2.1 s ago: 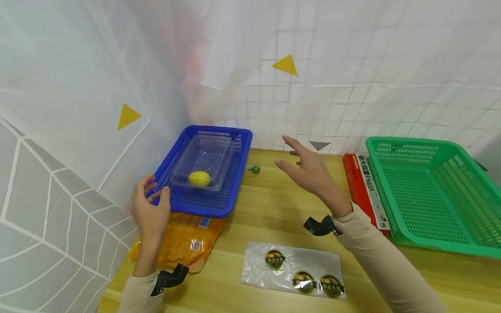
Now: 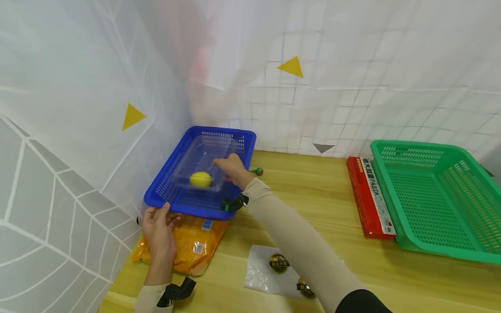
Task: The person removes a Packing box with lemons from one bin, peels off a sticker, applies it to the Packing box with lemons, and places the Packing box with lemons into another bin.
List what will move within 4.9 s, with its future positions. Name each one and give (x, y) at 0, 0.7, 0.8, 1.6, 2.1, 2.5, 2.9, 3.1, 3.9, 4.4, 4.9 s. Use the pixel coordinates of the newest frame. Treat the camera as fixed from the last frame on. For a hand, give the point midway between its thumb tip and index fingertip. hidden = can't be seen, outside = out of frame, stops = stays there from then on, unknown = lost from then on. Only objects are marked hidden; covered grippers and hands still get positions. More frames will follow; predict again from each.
clear plastic box with a lemon: (205, 163) (202, 157) (202, 156) (211, 152) (220, 151) (228, 152) (237, 153) (241, 154) (259, 159) (268, 164) (278, 169)
right hand: (223, 161) (223, 160) (225, 158) (238, 154) (252, 154) (258, 153) (269, 154) (272, 155) (289, 159) (298, 166) (306, 172)

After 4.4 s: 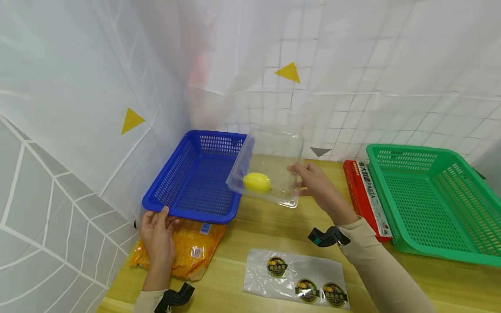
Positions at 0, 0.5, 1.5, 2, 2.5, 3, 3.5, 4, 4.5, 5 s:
clear plastic box with a lemon: (266, 167) (276, 172) (284, 186) (285, 189) (285, 190) (285, 191) (285, 191) (287, 192) (291, 192) (293, 193)
left hand: (168, 209) (168, 210) (168, 209) (168, 208) (174, 212) (233, 230) (270, 220) (273, 215) (266, 209) (265, 207)
right hand: (296, 169) (304, 175) (309, 188) (309, 192) (311, 196) (333, 174) (321, 168) (323, 177) (331, 188) (332, 195)

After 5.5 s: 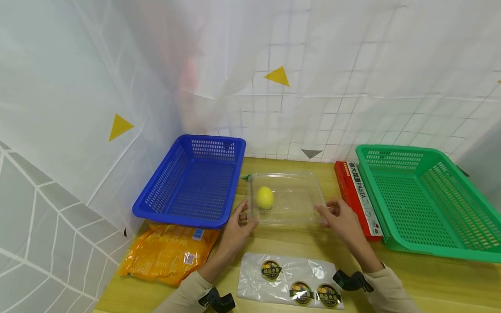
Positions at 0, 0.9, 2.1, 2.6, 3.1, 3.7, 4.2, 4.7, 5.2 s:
round black and gold sticker: (271, 270) (271, 270) (270, 270) (269, 269) (269, 269) (272, 265) (276, 251) (278, 235) (283, 220)
left hand: (257, 210) (253, 226) (259, 251) (267, 245) (262, 246) (267, 256) (272, 250) (277, 234) (282, 219)
right hand: (326, 205) (321, 226) (280, 268) (281, 268) (283, 267) (284, 265) (290, 250) (291, 235) (295, 219)

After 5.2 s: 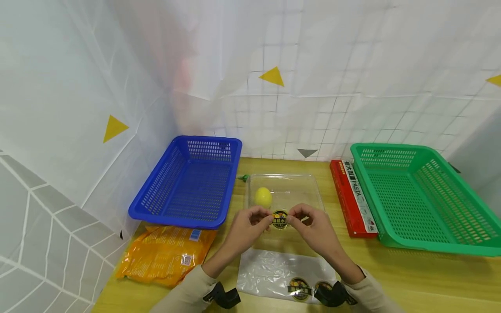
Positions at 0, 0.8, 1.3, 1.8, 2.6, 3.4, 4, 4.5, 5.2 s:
round black and gold sticker: (280, 219) (281, 208) (283, 201) (280, 194) stops
left hand: (279, 218) (279, 207) (282, 201) (280, 193) (280, 195) (279, 200) (268, 195) (259, 193) (262, 204)
right hand: (292, 218) (293, 207) (294, 198) (292, 192) (291, 194) (291, 203) (314, 193) (324, 195) (323, 203)

